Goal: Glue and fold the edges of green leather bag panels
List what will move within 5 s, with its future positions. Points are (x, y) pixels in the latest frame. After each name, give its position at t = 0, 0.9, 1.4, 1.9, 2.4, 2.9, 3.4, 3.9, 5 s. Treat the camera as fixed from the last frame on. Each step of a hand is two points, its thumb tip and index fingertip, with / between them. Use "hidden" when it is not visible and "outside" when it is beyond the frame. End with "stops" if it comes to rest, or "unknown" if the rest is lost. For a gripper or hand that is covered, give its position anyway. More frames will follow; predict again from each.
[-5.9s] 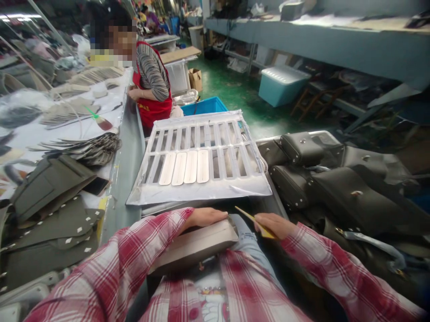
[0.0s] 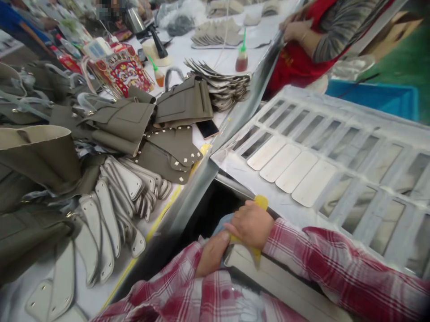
olive green leather bag: (279, 284) (276, 293) (282, 306) (291, 306) (301, 306) (299, 298) (303, 293) (296, 310) (295, 298)
yellow plastic scraper: (255, 234) outside outside (207, 308) (229, 293) (237, 297) (259, 303) outside outside
left hand: (225, 238)/(236, 234) (241, 240)/(247, 241) (222, 238)/(239, 233) unknown
right hand: (224, 226)/(238, 229) outside/(318, 321) (235, 320)/(235, 309) (213, 290)/(213, 284) (231, 283)/(219, 283) (229, 274)/(222, 281) (237, 274)/(229, 289) outside outside

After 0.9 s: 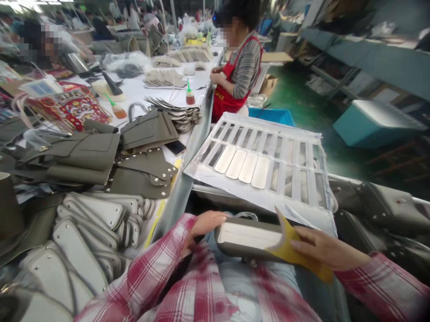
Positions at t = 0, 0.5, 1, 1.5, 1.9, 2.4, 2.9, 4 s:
olive green leather bag: (259, 241) (264, 248) (268, 243) (272, 239) (272, 239) (274, 237) (272, 246) (271, 243)
yellow plastic scraper: (296, 249) (247, 286) (219, 275) (230, 253) (236, 253) (249, 246) (328, 263) (344, 242)
left hand: (227, 218)/(231, 220) (213, 221)/(224, 216) unknown
right hand: (286, 239)/(283, 244) (240, 270)/(239, 272) (219, 261)/(217, 265) (229, 250)/(221, 263) (227, 248)/(223, 260) (232, 244)/(230, 260) (334, 255)/(311, 254) (338, 236)/(335, 236)

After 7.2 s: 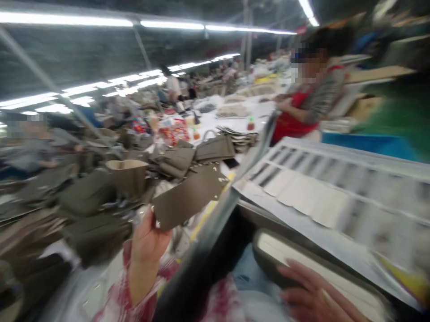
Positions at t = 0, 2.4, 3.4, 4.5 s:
green oval studded leather panel: (190, 196) (324, 270) (314, 270) (316, 272)
left hand: (154, 207)/(164, 202) (270, 233)/(258, 239) (278, 241)/(258, 243) outside/(385, 300)

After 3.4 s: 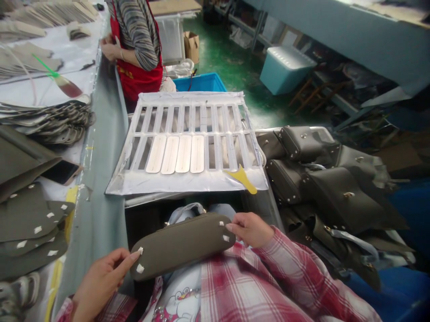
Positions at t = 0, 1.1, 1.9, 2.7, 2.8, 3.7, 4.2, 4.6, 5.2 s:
green oval studded leather panel: (183, 244) (184, 246) (185, 241) (188, 244) (190, 245) (189, 237) (188, 238) (187, 239) (188, 243)
left hand: (142, 253)/(129, 270) (227, 249)/(223, 220) (229, 245)/(225, 217) (235, 244)/(230, 217) (235, 246)/(229, 216) (229, 242)/(225, 216) (231, 246)/(224, 216) (232, 247)/(225, 215) (229, 251)/(225, 218)
right hand: (228, 225)/(234, 233) (230, 229)/(238, 236) (232, 228)/(239, 232) (232, 231)/(242, 237) (233, 232)/(242, 239) (233, 232)/(241, 241) (233, 229)/(242, 239) (231, 230)/(244, 237) (230, 233)/(235, 230)

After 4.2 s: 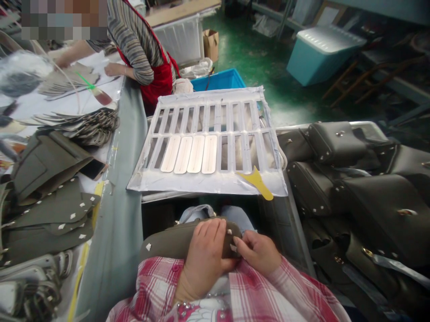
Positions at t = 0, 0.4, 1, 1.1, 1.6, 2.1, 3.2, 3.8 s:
olive green leather bag: (183, 250) (182, 251) (181, 254) (177, 256) (172, 263) (159, 256) (167, 262) (164, 255)
green oval studded leather panel: (189, 241) (188, 242) (188, 246) (184, 246) (183, 246) (174, 247) (165, 256) (162, 251)
left hand: (233, 256)/(227, 223) (234, 257)/(229, 222) (231, 261)/(228, 225) (222, 265)/(217, 227) (133, 259)/(132, 263) (132, 256)/(128, 267) (130, 261)/(124, 259) (126, 260)/(134, 238)
right hand: (237, 238)/(246, 250) (235, 238)/(250, 248) (234, 241)/(240, 239) (235, 242)/(240, 239) (172, 269)/(163, 233) (153, 269)/(141, 240) (137, 272)/(134, 242) (140, 272)/(135, 238)

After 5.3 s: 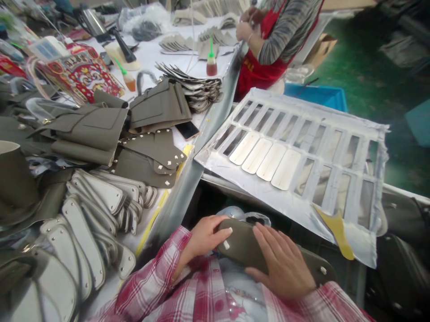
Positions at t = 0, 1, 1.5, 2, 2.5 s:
olive green leather bag: (257, 261) (275, 258) (270, 264) (267, 264) (258, 256)
green oval studded leather panel: (272, 253) (271, 250) (272, 254) (271, 255) (265, 245)
right hand: (247, 266)/(254, 230) (233, 255)/(237, 224) (241, 265)/(245, 231) (256, 272)/(260, 234) (246, 240)/(249, 229)

